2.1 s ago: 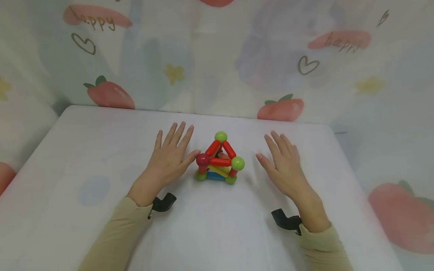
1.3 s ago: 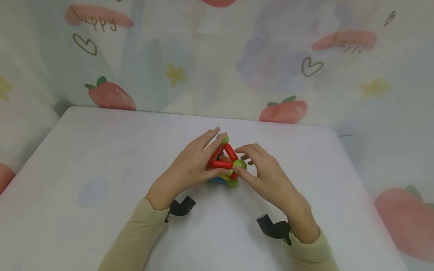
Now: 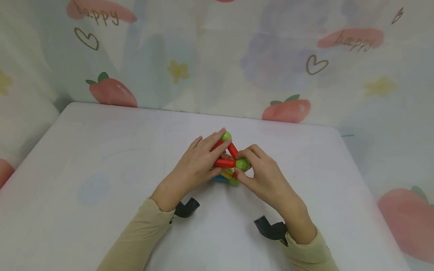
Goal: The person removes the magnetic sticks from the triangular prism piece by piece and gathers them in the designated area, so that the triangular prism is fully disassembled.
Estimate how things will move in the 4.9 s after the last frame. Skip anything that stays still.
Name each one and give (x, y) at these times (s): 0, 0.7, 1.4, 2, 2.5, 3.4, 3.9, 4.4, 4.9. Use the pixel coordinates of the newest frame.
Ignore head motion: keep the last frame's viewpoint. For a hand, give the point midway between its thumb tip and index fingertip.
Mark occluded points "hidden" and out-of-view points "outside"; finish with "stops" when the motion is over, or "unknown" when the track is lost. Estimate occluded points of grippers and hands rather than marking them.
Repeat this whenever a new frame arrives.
green magnetic ball: (242, 164) (242, 166) (242, 165) (241, 164) (242, 165) (246, 165) (260, 159) (260, 157) (263, 153)
right hand: (244, 166) (243, 166) (243, 164) (243, 165) (244, 165) (246, 165) (257, 157) (262, 156) (267, 153)

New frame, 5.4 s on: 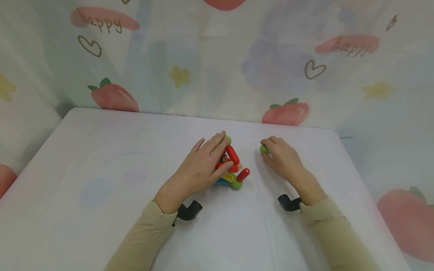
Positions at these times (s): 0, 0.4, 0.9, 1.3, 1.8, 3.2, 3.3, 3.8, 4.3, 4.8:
red magnetic stick: (243, 175) (243, 175) (243, 175) (243, 175) (243, 175) (244, 174) (244, 174) (244, 173) (245, 172) (249, 168)
left hand: (238, 152) (236, 149) (230, 148) stops
right hand: (270, 150) (270, 146) (269, 143) (269, 144) (271, 143) (247, 171) (247, 173) (245, 177) (246, 175) (252, 169)

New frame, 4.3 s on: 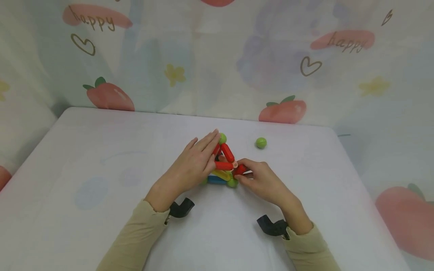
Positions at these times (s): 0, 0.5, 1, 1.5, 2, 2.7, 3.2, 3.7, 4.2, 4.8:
red magnetic stick: (240, 170) (245, 166) (257, 160) (263, 153) stops
right hand: (241, 173) (247, 167) (259, 162) (269, 154) (267, 153) (272, 153) (274, 152) (273, 151) (265, 147) (232, 152)

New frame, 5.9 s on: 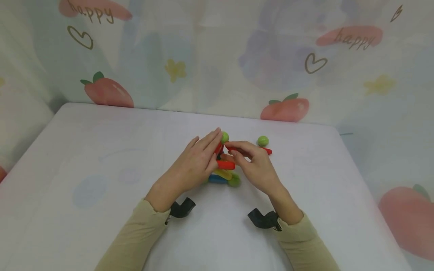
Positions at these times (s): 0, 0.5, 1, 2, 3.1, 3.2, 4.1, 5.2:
red magnetic stick: (232, 151) (242, 144) (261, 146) (265, 150) (266, 154) stops
right hand: (237, 149) (246, 148) (262, 145) (272, 151) (273, 153) (276, 153) (280, 149) (231, 166)

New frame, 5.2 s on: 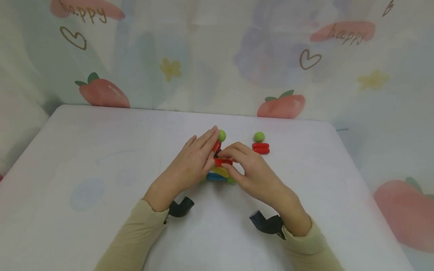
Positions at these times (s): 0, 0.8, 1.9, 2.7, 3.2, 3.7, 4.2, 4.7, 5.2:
red magnetic stick: (223, 162) (223, 162) (234, 156) (260, 150) (263, 150) (263, 151) (262, 151) (262, 156) (262, 156)
right hand: (228, 164) (223, 164) (237, 158) (261, 150) (269, 150) (270, 153) (271, 153) (270, 155) (269, 156)

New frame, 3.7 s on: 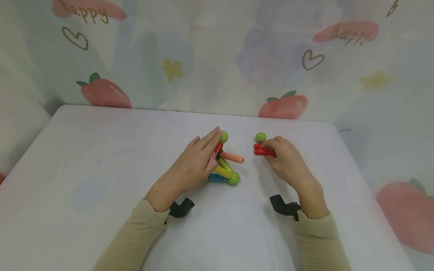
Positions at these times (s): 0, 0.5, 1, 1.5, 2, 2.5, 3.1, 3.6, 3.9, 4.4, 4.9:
peach magnetic stick: (233, 157) (233, 157) (233, 157) (233, 157) (233, 157) (234, 158) (234, 157) (234, 156) (236, 156) (246, 150) (258, 145)
right hand: (272, 154) (273, 154) (271, 156) (270, 157) (265, 153) (239, 158) (232, 159) (232, 158) (235, 157) (247, 154) (259, 148)

